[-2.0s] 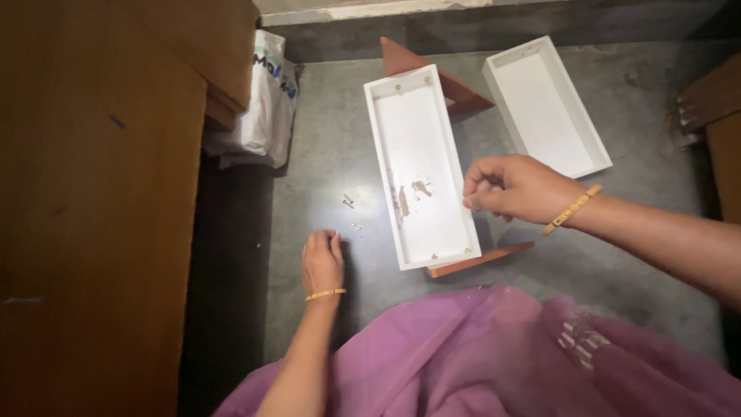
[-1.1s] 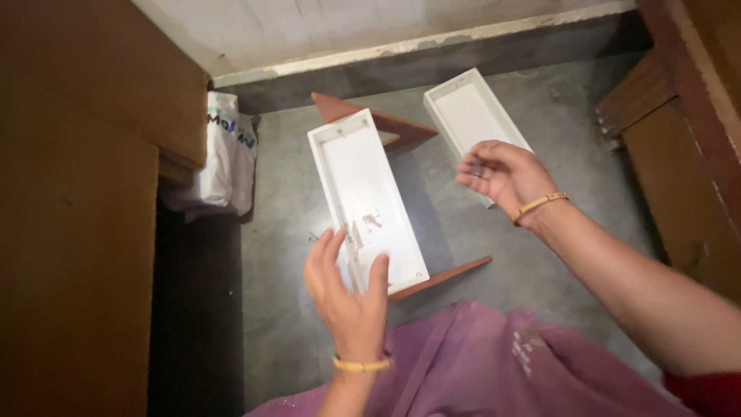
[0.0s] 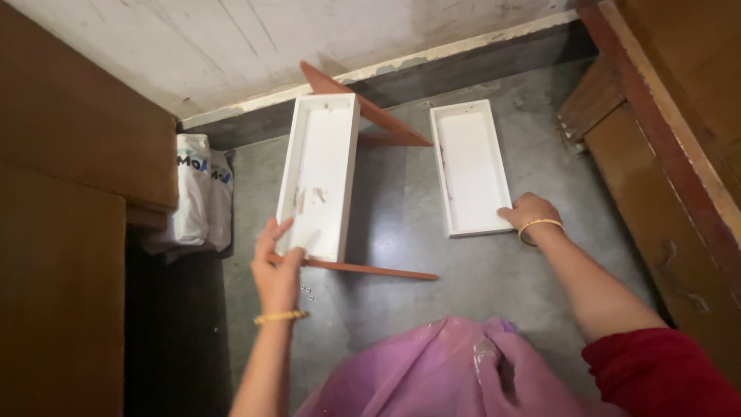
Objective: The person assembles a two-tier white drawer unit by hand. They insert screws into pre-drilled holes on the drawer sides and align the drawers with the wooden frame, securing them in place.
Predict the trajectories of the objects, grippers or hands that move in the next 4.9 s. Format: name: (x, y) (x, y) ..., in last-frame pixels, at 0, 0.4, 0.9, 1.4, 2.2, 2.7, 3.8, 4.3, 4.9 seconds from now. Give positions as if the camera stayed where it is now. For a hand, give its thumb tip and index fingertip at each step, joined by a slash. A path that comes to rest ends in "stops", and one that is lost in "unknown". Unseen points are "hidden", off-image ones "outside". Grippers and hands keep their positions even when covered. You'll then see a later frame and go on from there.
wooden A-frame stand with attached white tray: (321, 180) (338, 134) (349, 129) (347, 132) (340, 138) stops
white rectangular drawer tray: (471, 169) (495, 181) (473, 203) (446, 209) (418, 234) (405, 229) (440, 262) (405, 236) (404, 225)
left hand: (299, 253)/(291, 223) (277, 192)/(281, 154) (303, 212)/(269, 204) (360, 243)/(325, 227) (326, 256)/(310, 245) (360, 278)/(345, 266) (386, 259)/(390, 256) (395, 268)/(387, 264) (392, 261)/(392, 257)
right hand: (502, 214)/(517, 214) (501, 235)/(504, 242) (449, 263)/(454, 269) (416, 270)/(422, 273) (384, 294)/(390, 295) (385, 286)/(388, 296) (508, 257)/(500, 244) (494, 229)/(489, 231) (461, 208)/(461, 217)

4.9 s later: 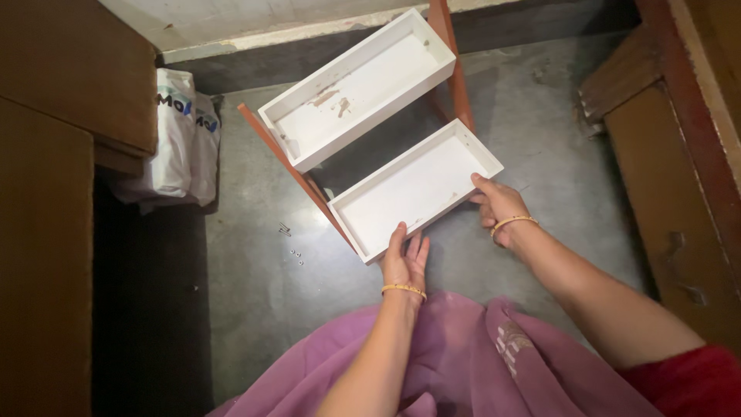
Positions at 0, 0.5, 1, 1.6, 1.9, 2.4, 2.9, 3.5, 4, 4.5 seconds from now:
white rectangular drawer tray: (416, 190) (411, 186) (397, 197) (396, 202) stops
small metal screw: (510, 182) (501, 177) (496, 181) (489, 185) (485, 187) (479, 183) (479, 177) (475, 166) (472, 156) (468, 162)
left hand: (401, 227)/(399, 224) (395, 222)/(394, 221) (371, 236)/(375, 233) (370, 239)/(373, 238) stops
right hand: (475, 175)/(472, 186) (526, 172)/(524, 154) (481, 153)/(479, 129) (494, 189)/(487, 169) (498, 190)/(488, 175) (481, 190)/(475, 176) (479, 186)/(477, 175) (480, 164)/(480, 156) (480, 150)/(484, 146) (473, 154)/(478, 148)

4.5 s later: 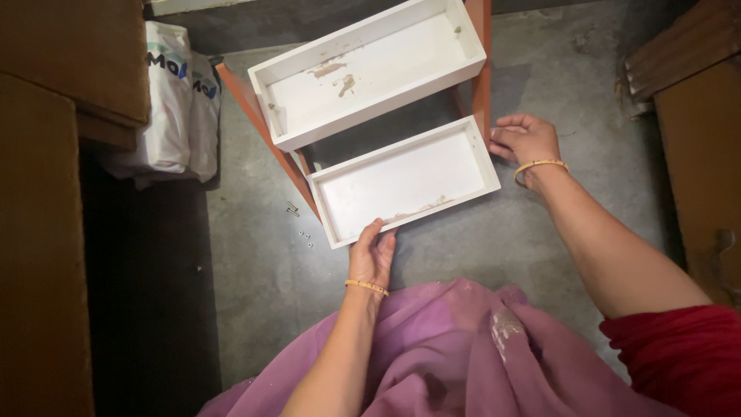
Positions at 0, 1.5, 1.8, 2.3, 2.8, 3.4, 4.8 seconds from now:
small metal screw: (490, 139) (471, 136) (471, 136) (471, 136) (471, 136) (471, 136) hidden
left hand: (377, 222)/(379, 217) (398, 209)/(410, 213) (344, 237)/(347, 238) (316, 244)/(309, 240) (313, 240)/(306, 242) (343, 226)/(344, 224) (462, 136)/(462, 136)
right hand: (495, 130)/(500, 123) (500, 147)/(509, 125) (434, 188)/(434, 169) (410, 208)/(405, 193) (425, 206)/(419, 187) (492, 155)/(495, 137) (473, 154)/(484, 126)

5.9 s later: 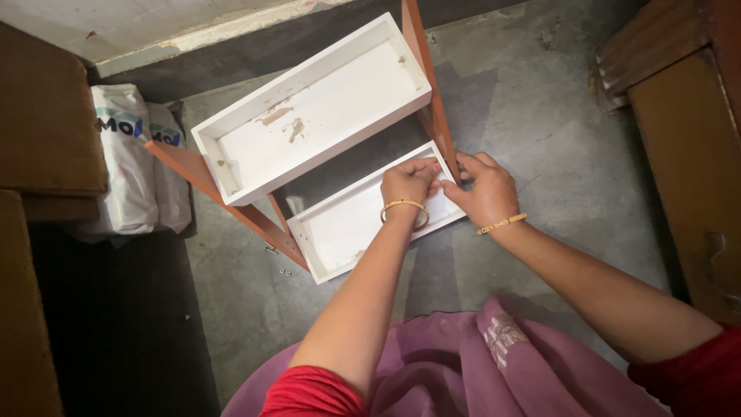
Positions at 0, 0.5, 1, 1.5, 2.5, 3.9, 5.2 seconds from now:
left hand: (436, 167)/(436, 162) (437, 167)/(435, 161) (437, 169)/(435, 165) (437, 168)/(434, 162) (438, 179)/(430, 162) stops

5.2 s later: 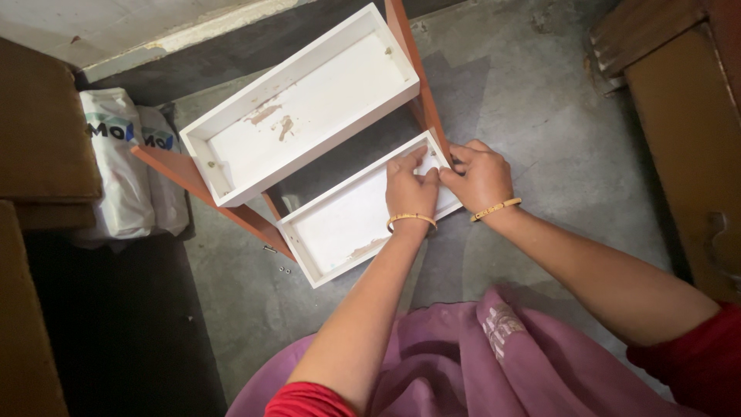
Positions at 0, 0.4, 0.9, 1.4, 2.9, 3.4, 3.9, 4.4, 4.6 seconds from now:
small metal screw: (269, 248) (269, 248) (269, 248) (269, 248) (269, 248) (274, 255) (351, 214) (437, 168) (475, 148)
left hand: (435, 171)/(426, 149) (430, 158)/(426, 153) (429, 156)/(429, 159) (430, 154)/(427, 163) (265, 277)/(257, 271) (267, 261)/(264, 257) (300, 287)/(297, 288) (435, 231)/(417, 206) (468, 220)/(437, 177)
right hand: (443, 171)/(443, 144) (444, 171)/(441, 144) (443, 173)/(440, 145) (443, 172)/(441, 145) (337, 258)/(331, 255) (343, 264)/(337, 259) (352, 266)/(347, 260) (469, 170)/(459, 164) (488, 151)/(476, 145)

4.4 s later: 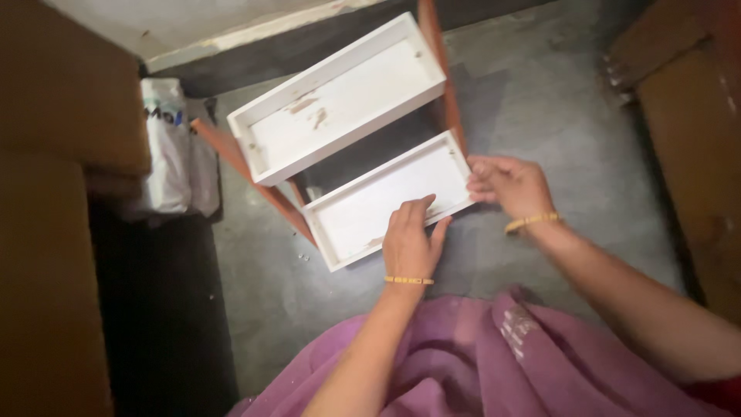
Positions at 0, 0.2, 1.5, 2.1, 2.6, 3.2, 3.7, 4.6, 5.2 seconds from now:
small metal screw: (451, 169) (487, 151) hidden (459, 154) (459, 155) (461, 161) (445, 167) stops
left hand: (447, 221)/(431, 197) (478, 214)/(450, 174) (482, 190)/(456, 169) (451, 213)/(456, 184) (454, 210)/(452, 198) (451, 214)/(452, 202) (452, 214)/(452, 207) (327, 255)/(323, 249) (306, 266)/(306, 265)
right hand: (480, 169)/(471, 164) (498, 153)/(488, 148) (467, 153)/(465, 148) (464, 157)/(462, 151) (464, 157)/(462, 150) (464, 160)/(465, 155) (458, 170)/(458, 159) (374, 248)/(366, 234) (372, 249)/(361, 240)

